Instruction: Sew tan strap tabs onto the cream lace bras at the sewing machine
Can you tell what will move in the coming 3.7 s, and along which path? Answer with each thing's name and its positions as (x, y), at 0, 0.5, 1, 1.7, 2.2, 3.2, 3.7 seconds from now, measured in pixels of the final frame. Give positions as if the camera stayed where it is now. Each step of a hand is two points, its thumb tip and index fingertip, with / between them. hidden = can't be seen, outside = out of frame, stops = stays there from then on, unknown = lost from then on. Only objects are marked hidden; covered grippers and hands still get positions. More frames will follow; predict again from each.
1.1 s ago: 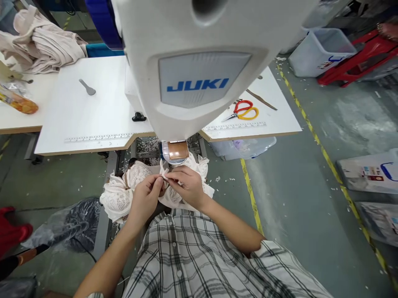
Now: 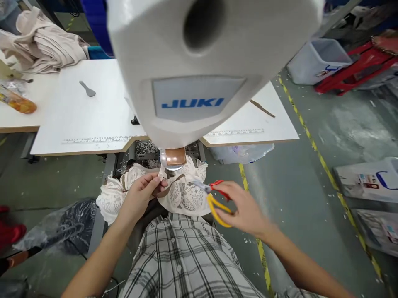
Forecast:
red and yellow handled scissors: (215, 197) (184, 194) (181, 197) (191, 196) (229, 124) (236, 123) (236, 123)
cream lace bra: (185, 190) (184, 183) (180, 184) (175, 185) (188, 186) (193, 168) (190, 163)
left hand: (161, 177)/(164, 182) (162, 183)/(164, 187) (161, 176)/(161, 184) (148, 173)/(151, 175) (152, 170)/(153, 168) (173, 169)/(175, 159) (169, 160)/(170, 155)
right hand: (216, 205)/(211, 189) (186, 200)/(181, 186) (183, 208)/(180, 188) (193, 198)/(188, 187) (232, 129)/(230, 122) (187, 143)/(190, 144) (182, 133)/(183, 134)

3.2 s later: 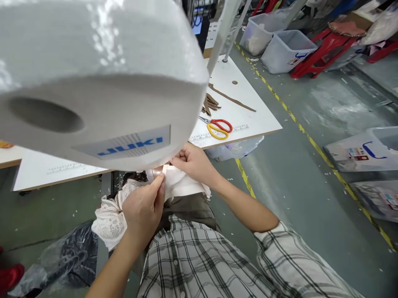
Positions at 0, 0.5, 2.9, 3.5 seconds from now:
cream lace bra: (180, 184) (177, 179) (167, 185) (182, 201)
left hand: (161, 187)/(163, 176) (155, 179)/(157, 172) (142, 180)/(145, 176) (177, 222)/(171, 204)
right hand: (170, 159)/(174, 159) (164, 150)/(165, 150) (164, 157)/(164, 155) (180, 223)/(180, 222)

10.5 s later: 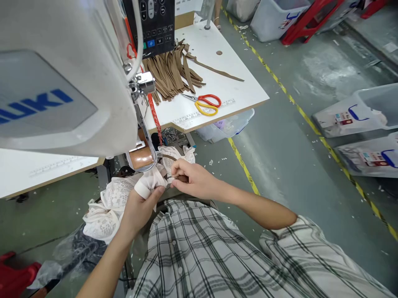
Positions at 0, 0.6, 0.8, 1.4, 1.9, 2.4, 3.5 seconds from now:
cream lace bra: (162, 174) (162, 175) (162, 177) (161, 181) (151, 205) (125, 172) (123, 173)
left hand: (164, 185)/(165, 182) (166, 187)/(164, 184) (167, 187)/(164, 183) (167, 177)/(162, 178) (94, 212)/(119, 174) (141, 188)/(138, 169) (140, 177)/(141, 157)
right hand: (175, 182)/(173, 177) (173, 188)/(171, 185) (173, 187)/(173, 188) (170, 182)/(171, 183) (157, 186)/(152, 187) (146, 160)/(152, 157) (152, 154)/(142, 157)

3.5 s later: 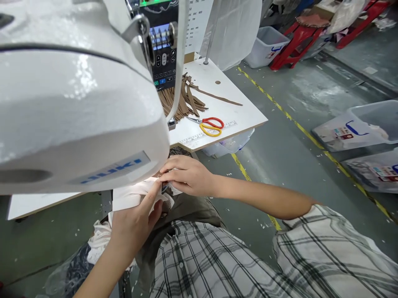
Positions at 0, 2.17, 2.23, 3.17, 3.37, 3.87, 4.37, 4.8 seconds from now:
cream lace bra: (142, 195) (162, 191) (161, 191) (181, 193) (182, 206) (190, 205) (175, 195) (171, 194)
left hand: (156, 199)/(158, 179) (164, 195)/(152, 178) (163, 196)/(150, 178) unknown

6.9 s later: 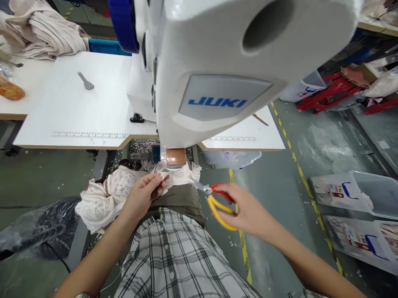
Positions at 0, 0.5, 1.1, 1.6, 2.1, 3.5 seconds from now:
red and yellow handled scissors: (218, 201) (192, 200) (185, 199) (189, 199) (236, 134) (255, 124)
cream lace bra: (177, 175) (176, 177) (173, 176) (173, 177) (178, 174) (166, 168)
left hand: (163, 175)/(165, 185) (163, 183)/(164, 189) (160, 180)/(159, 187) (157, 178)/(158, 187) (162, 177)/(165, 186) (170, 205)/(162, 167)
right hand: (219, 205)/(216, 189) (194, 204)/(189, 193) (185, 207)/(182, 189) (189, 203)/(185, 192) (216, 152)/(215, 142) (189, 159)/(188, 161)

